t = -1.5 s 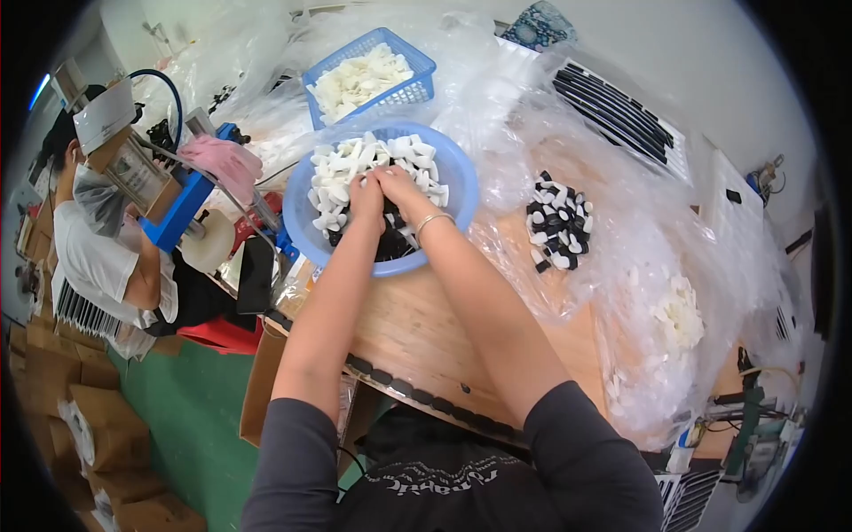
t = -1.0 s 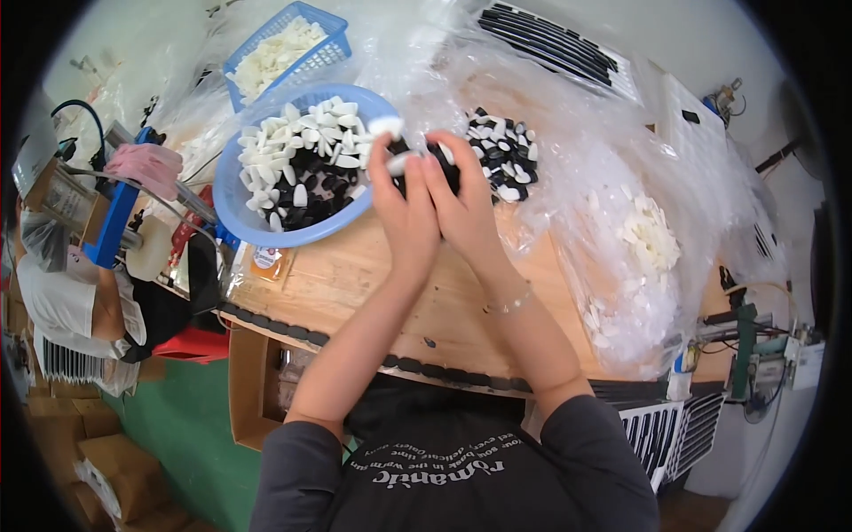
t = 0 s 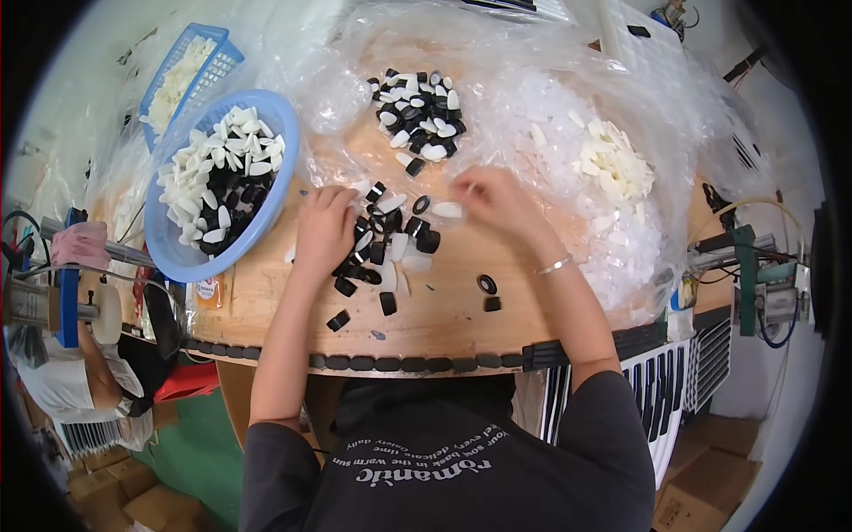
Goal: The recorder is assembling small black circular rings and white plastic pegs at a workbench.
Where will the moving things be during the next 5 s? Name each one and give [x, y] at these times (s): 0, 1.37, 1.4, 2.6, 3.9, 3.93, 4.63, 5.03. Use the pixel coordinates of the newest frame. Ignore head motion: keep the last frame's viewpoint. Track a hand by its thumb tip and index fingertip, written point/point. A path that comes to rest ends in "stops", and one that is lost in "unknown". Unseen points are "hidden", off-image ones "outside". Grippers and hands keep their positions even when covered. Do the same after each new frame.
white plastic peg: hidden [458, 239] [455, 239] [461, 226] [460, 225] [456, 223] [438, 225] [428, 239]
left hand: [350, 210]/[355, 190] [448, 249]/[439, 236] [446, 251]/[440, 236] [438, 239]/[431, 212] [427, 230]/[427, 226] [425, 228]/[423, 224] [431, 227]/[431, 219] [429, 250]/[435, 239]
right hand: [463, 189]/[461, 178] [486, 223]/[483, 204] [482, 232]/[477, 214] [449, 234]/[445, 219] [443, 239]/[457, 214] [444, 238]/[461, 212] [452, 235]/[465, 217] [446, 247]/[457, 229]

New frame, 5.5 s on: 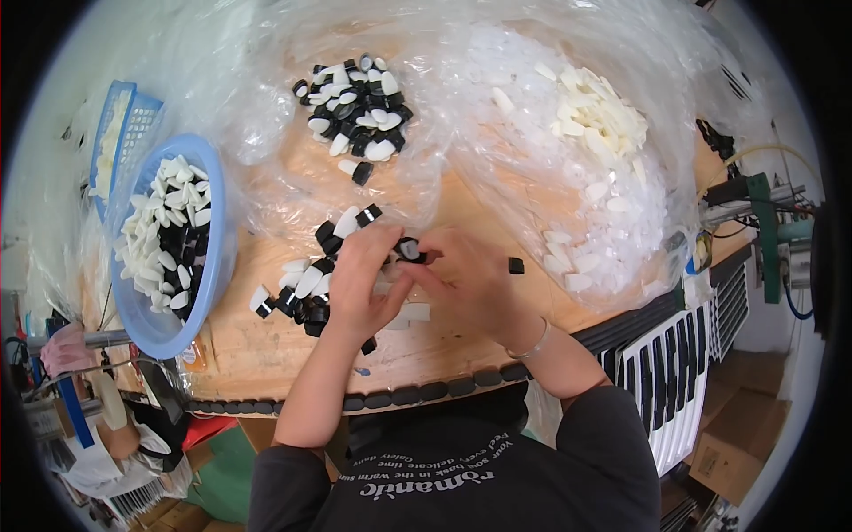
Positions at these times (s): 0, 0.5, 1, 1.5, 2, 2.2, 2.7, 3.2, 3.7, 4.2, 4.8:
black oval ring: [409, 249] [372, 246] [396, 250] [411, 259] [409, 256] [410, 259] [409, 252] [406, 259] [401, 254] [373, 241] [387, 244]
white plastic peg: [409, 249] [372, 244] [396, 250] [415, 258] hidden hidden hidden hidden hidden [373, 241] [387, 244]
left hand: [405, 267]/[398, 228] [375, 262]/[360, 223] [394, 260]/[385, 230] [409, 273]/[405, 239] [411, 269]/[402, 235] [415, 270]/[406, 237] [409, 263]/[404, 232] [413, 268]/[402, 237] [406, 265]/[398, 234] [387, 263]/[366, 213] [397, 264]/[385, 224]
right hand: [409, 265]/[422, 252] [570, 182]/[571, 174] [445, 241]/[444, 234] [427, 264]/[421, 253] [413, 259]/[409, 236] [411, 259]/[410, 238] [409, 255]/[410, 233] [408, 262]/[403, 241] [403, 257]/[400, 237] [494, 132]/[490, 127] [485, 140]/[488, 141]

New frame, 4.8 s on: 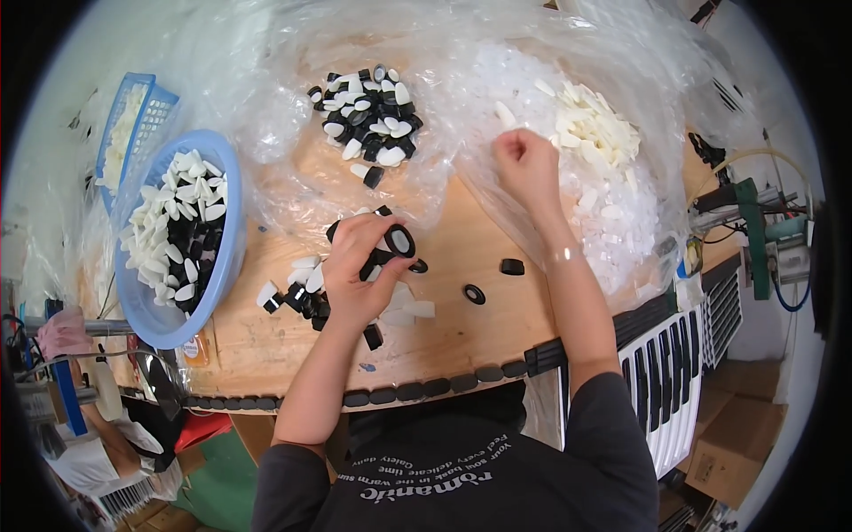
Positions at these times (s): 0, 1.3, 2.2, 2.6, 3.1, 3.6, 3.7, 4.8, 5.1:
black oval ring: [399, 241] [426, 264] [417, 254] [426, 255] [423, 249] [438, 227] [437, 226] hidden hidden
black oval ring: [418, 266] [418, 266] [418, 266] [418, 266] [418, 266] [418, 266] [418, 266] [428, 265] [408, 244]
left hand: [407, 261]/[399, 222] [427, 276]/[420, 241] [413, 268]/[408, 239] [418, 270]/[416, 230] [424, 270]/[414, 232] [389, 238]/[393, 239] [393, 235]/[399, 235] [414, 276]/[426, 258] [404, 262]/[411, 233]
right hand: [491, 150]/[494, 151] [423, 266]/[430, 249] [425, 257]/[419, 233] [430, 254]/[418, 234] [427, 250]/[414, 235] [435, 236]/[426, 217] [436, 231]/[428, 211] [594, 157]/[597, 150] [593, 184]/[601, 181]

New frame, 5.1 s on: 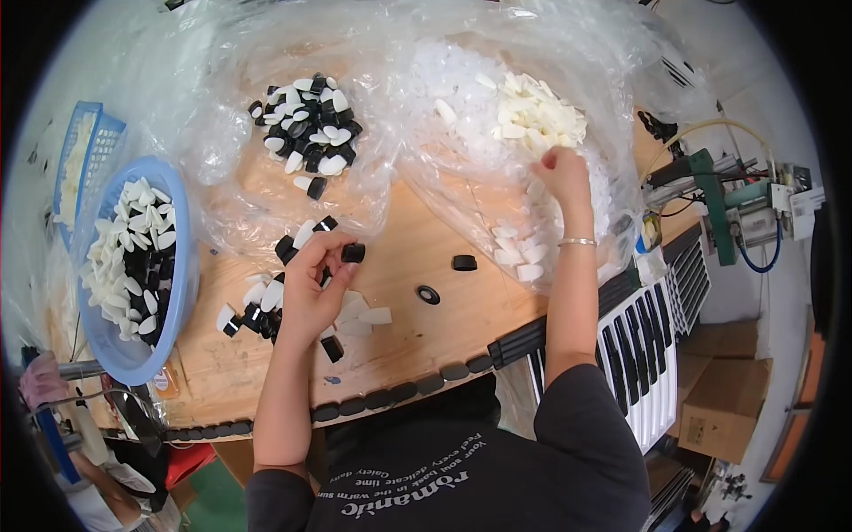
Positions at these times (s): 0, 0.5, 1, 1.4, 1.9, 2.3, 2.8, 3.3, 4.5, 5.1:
black oval ring: [353, 253] [343, 242] [361, 254] [367, 249] [367, 247] [369, 251] [369, 252] [370, 252] [354, 257] [334, 251]
white plastic peg: hidden [463, 177] [374, 251] [383, 244] [384, 244] [383, 244] [355, 255] [353, 259] [354, 257] [334, 251]
left hand: [352, 271]/[355, 242] [346, 256]/[337, 227] [367, 271]/[353, 245] [361, 265]/[349, 243] [355, 264]/[351, 259] [348, 259]/[348, 256] [344, 259]/[347, 259] [356, 265]/[359, 254] [353, 270]/[340, 234] [333, 269]/[322, 229]
right hand: [537, 171]/[546, 166] [479, 187]/[468, 174] [377, 259]/[374, 236] [374, 258]/[371, 234] [375, 257]/[375, 234] [362, 268]/[361, 235] [366, 271]/[365, 242] [366, 272]/[366, 248] [358, 274]/[359, 247] [419, 290]/[423, 282]

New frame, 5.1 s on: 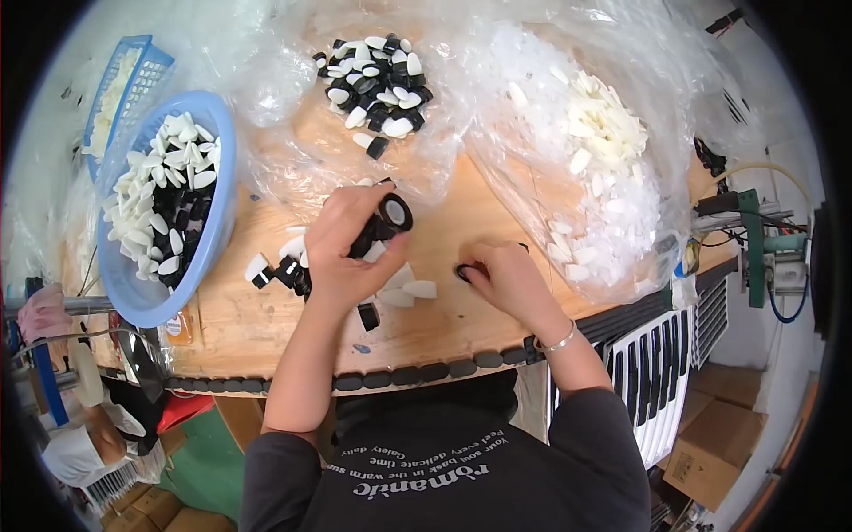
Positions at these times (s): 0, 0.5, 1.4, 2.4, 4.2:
black oval ring: [395, 213] [356, 197] [393, 211] [394, 212] [411, 227]
white plastic peg: [395, 213] [356, 197] [393, 211] [394, 212] [410, 227]
left hand: [390, 232]/[388, 188] [362, 215]/[348, 172] [387, 228]/[389, 185] [388, 230]/[391, 186] [406, 237]/[399, 201]
right hand: [467, 270]/[473, 262] [493, 234]/[495, 226] [559, 239]/[557, 221] [576, 183]/[577, 178] [425, 235]/[430, 212]

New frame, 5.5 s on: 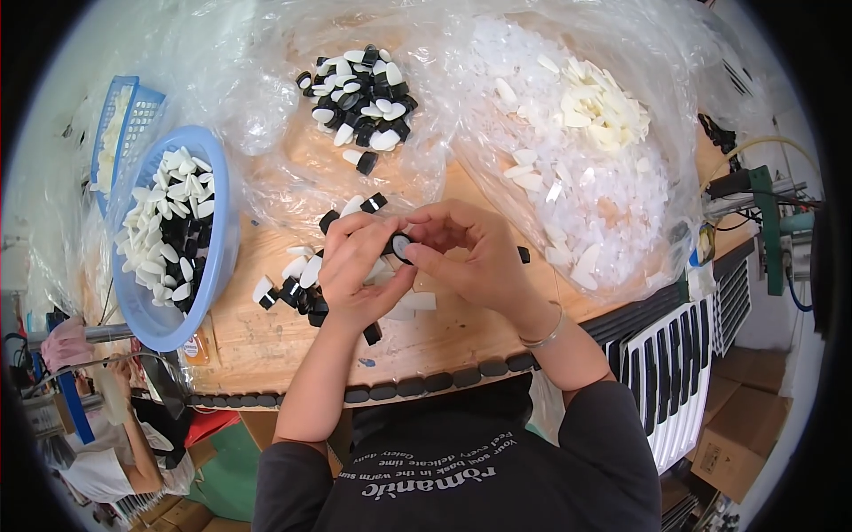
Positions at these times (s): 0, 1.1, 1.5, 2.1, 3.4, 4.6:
black oval ring: [402, 247] [408, 241] [409, 240] [409, 244] [391, 233] [407, 224]
white plastic peg: [402, 247] [406, 242] [408, 240] hidden [389, 234] [388, 242]
left hand: [404, 255]/[397, 220] [406, 253]/[401, 221] [404, 253]/[398, 220] [402, 253]/[398, 218] [389, 245]/[378, 209] [407, 247]/[397, 206]
right hand: [412, 254]/[402, 227] [424, 248]/[425, 243] [433, 243]/[437, 241] [419, 240]/[410, 228] [511, 128]/[513, 129] [407, 238]/[399, 213]

